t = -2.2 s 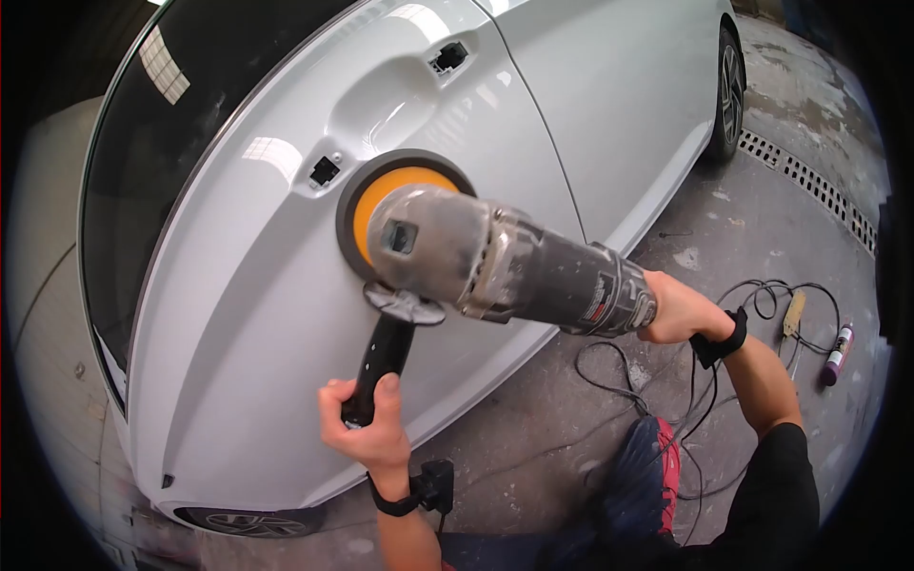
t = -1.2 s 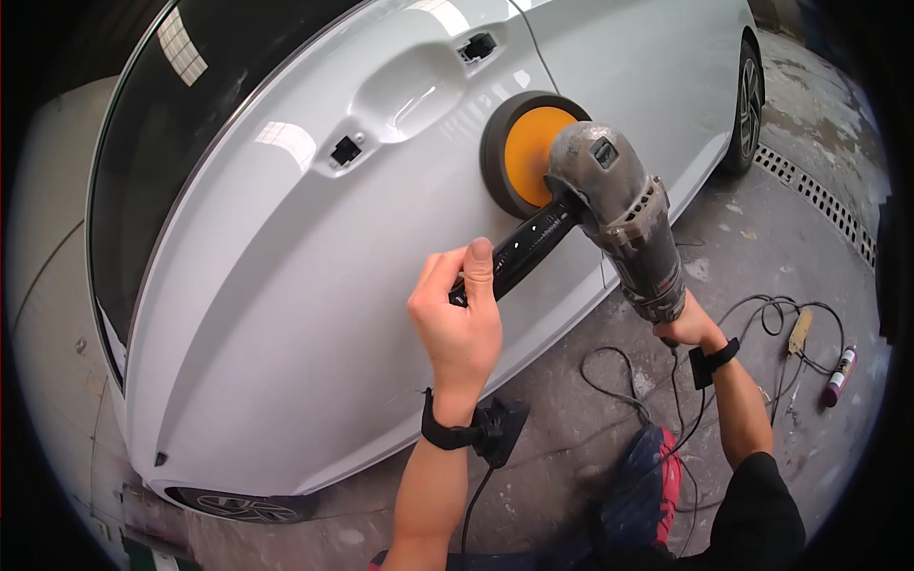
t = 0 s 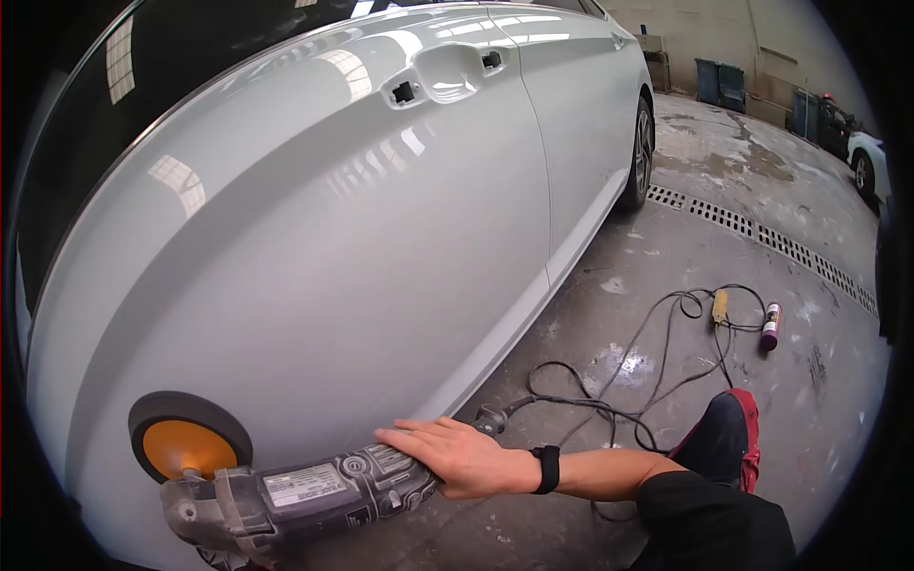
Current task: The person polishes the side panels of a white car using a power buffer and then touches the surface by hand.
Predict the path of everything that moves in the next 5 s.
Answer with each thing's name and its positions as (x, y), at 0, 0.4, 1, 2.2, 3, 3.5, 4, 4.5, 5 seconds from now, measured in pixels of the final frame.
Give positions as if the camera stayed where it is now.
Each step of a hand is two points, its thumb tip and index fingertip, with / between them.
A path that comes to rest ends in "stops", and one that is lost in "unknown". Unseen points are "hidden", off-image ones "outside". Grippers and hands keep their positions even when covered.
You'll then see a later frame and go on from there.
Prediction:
gray power buffer with orange and gray pad: (254, 502) (438, 373) (605, 141) (516, 311) (467, 389) (408, 476) (555, 315) (494, 387) (370, 516)
left hand: (225, 564)/(234, 557) (323, 467)/(346, 475) (535, 104)/(532, 131) (446, 359)/(456, 378) (378, 465)/(397, 465) (356, 526)/(354, 515) (492, 361)/(496, 380) (411, 449)/(424, 463) (314, 550)/(317, 544)
right hand: (426, 463)/(385, 424) (559, 379)/(542, 332) (637, 240)/(632, 205) (572, 344)/(568, 304) (519, 391)/(518, 352) (498, 423)/(476, 406) (562, 351)/(558, 327) (514, 406)/(512, 377) (446, 480)/(425, 461)

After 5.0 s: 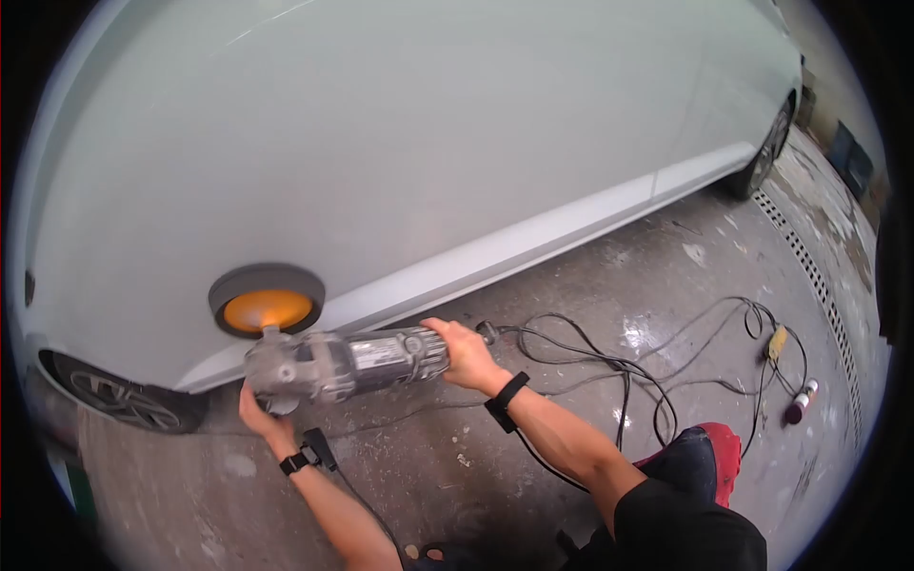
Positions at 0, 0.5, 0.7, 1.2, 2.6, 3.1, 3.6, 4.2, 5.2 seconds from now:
gray power buffer with orange and gray pad: (326, 365) (549, 264) (627, 227) (620, 216) (488, 323) (636, 267) (641, 259) (312, 379) (306, 324)
left hand: (247, 382)/(255, 376) (457, 235)/(463, 278) (614, 159)/(610, 188) (615, 153)/(614, 184) (406, 381)/(423, 377) (575, 308)/(584, 327) (578, 306)/(574, 332) (262, 430)/(277, 440) (216, 370)/(236, 380)
right hand: (435, 360)/(423, 323) (548, 320)/(562, 281) (579, 300)/(597, 262) (592, 290)/(607, 255) (604, 301)/(593, 264) (688, 302)/(681, 271) (667, 318)/(659, 300) (412, 403)/(396, 374) (432, 363)/(413, 322)

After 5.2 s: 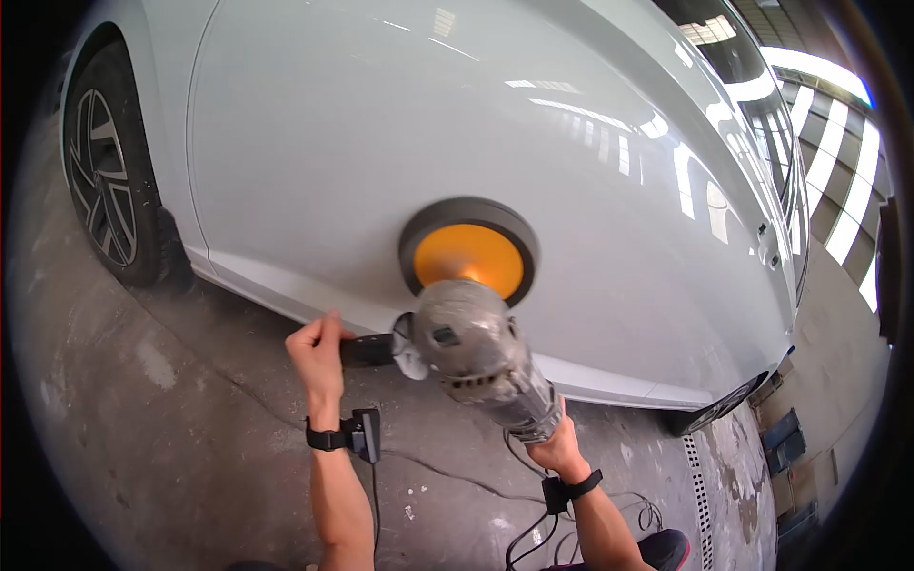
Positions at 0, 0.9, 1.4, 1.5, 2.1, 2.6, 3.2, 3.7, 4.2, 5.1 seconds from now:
gray power buffer with orange and gray pad: (478, 350) (345, 244) (263, 176) (435, 200) (583, 270) (475, 351) (669, 411) (614, 374) (741, 377) (700, 299)
left hand: (334, 310)/(344, 336) (197, 266)/(225, 271) (148, 224)/(174, 231) (204, 178)/(235, 205) (357, 161)/(368, 199) (329, 325)/(343, 319) (705, 381)/(701, 389) (603, 340)/(587, 360) (768, 330)/(757, 338) (691, 194)/(678, 220)
right hand: (527, 430)/(535, 397) (467, 377)/(479, 326) (456, 347)/(461, 282) (529, 403)/(541, 353) (548, 422)/(551, 388) (561, 431)/(569, 396) (585, 456)/(588, 449) (609, 436)/(618, 406) (664, 435)/(668, 428) (682, 424)/(691, 392)

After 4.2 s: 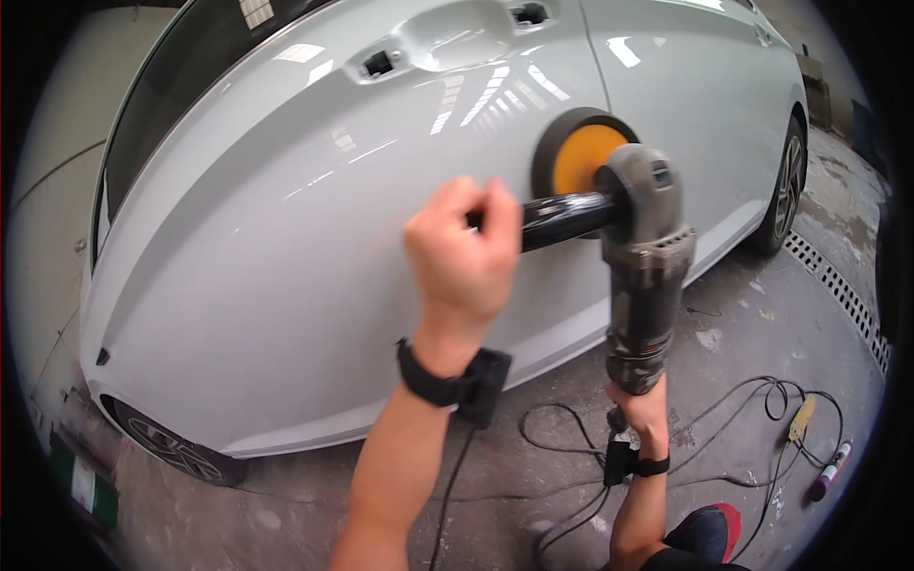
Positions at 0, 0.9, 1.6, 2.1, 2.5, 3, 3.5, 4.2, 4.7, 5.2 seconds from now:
gray power buffer with orange and gray pad: (646, 240) (265, 343) (249, 353) (578, 163) (576, 188) (220, 363) (211, 343) (344, 226) (140, 362) (150, 416)
left hand: (493, 178)/(482, 222) (158, 356)/(167, 372) (150, 373)/(168, 380) (331, 107)/(315, 153) (361, 91)/(346, 129) (138, 368)/(150, 378) (133, 369)/(151, 384) (161, 247)/(168, 279) (122, 396)/(134, 408) (162, 452)/(169, 449)
right hand: (612, 388)/(617, 372) (394, 463)/(398, 413) (385, 468)/(382, 420) (608, 414)/(616, 384) (562, 428)/(575, 405) (307, 472)/(309, 429) (342, 458)/(342, 406) (481, 437)/(480, 405) (243, 452)/(240, 434) (189, 436)/(185, 419)

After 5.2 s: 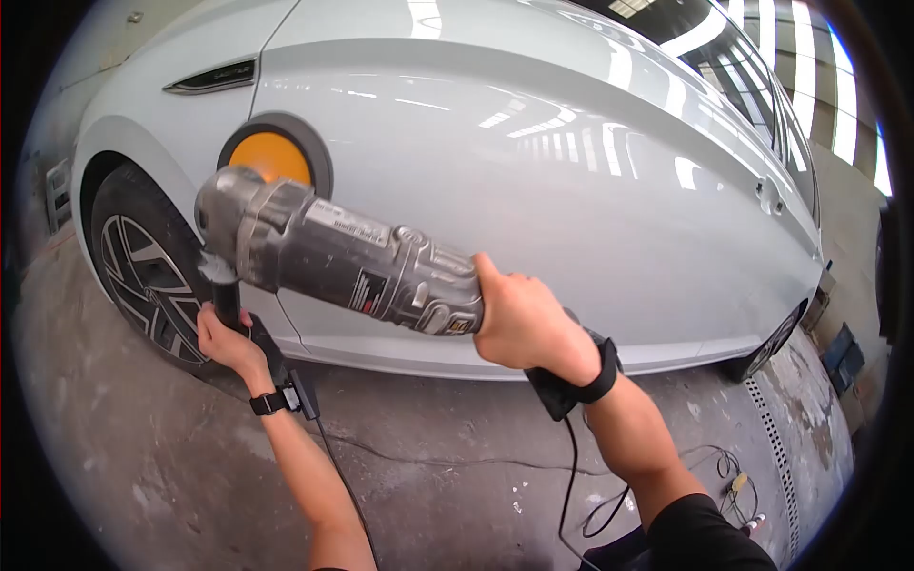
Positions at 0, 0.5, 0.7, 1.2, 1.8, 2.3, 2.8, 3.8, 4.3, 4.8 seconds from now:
gray power buffer with orange and gray pad: (286, 236) (678, 312) (658, 330) (377, 373) (484, 421) (505, 422) (351, 418) (372, 413) (399, 410) (393, 408)
left hand: (205, 308)/(225, 308) (613, 295)/(590, 312) (562, 345)/(565, 344) (333, 387)/(327, 385) (443, 445)/(433, 438) (453, 441)/(450, 433) (338, 426)/(314, 424) (335, 426)/(330, 416) (349, 432)/(344, 419) (337, 436)/(334, 424)
right hand: (495, 315)/(486, 285) (635, 407)/(637, 390) (604, 411)/(607, 399) (487, 410)/(480, 375) (571, 450)/(567, 431) (564, 448)/(563, 430) (457, 433)/(450, 415) (459, 454)/(459, 431) (463, 461)/(464, 434) (457, 476)/(456, 458)

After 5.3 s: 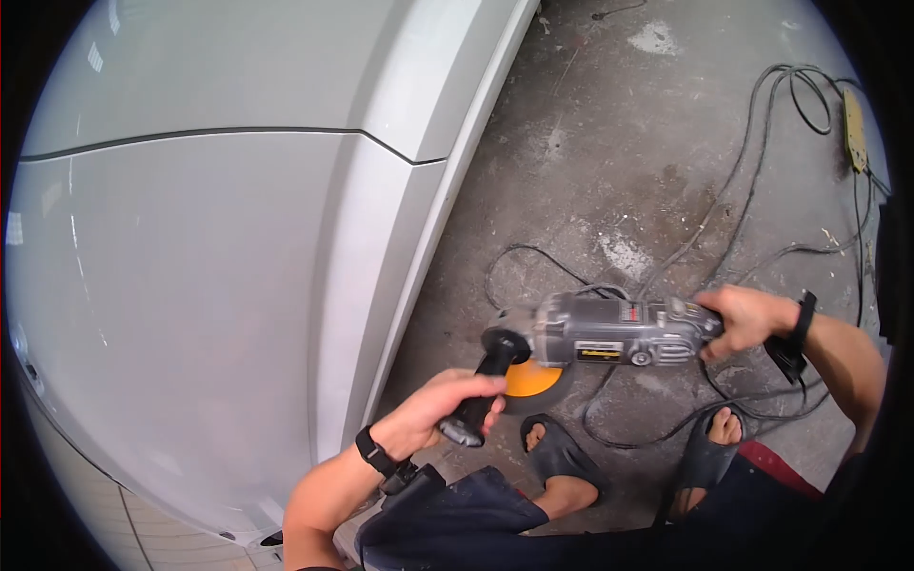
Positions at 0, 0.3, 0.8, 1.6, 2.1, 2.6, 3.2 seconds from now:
gray power buffer with orange and gray pad: (586, 333) (635, 262) (643, 226) (631, 162) (629, 158) (622, 170) (625, 165)
left hand: (501, 379)/(505, 393) (438, 279)/(392, 221) (436, 203)/(377, 134) (395, 210)/(351, 135) (120, 189)/(74, 127) unknown
right hand: (709, 360)/(707, 323) (740, 376)/(730, 353) (731, 319)/(727, 302) (720, 247)/(731, 213) (725, 239)/(733, 218) (712, 245)/(722, 220) (716, 243)/(724, 217)

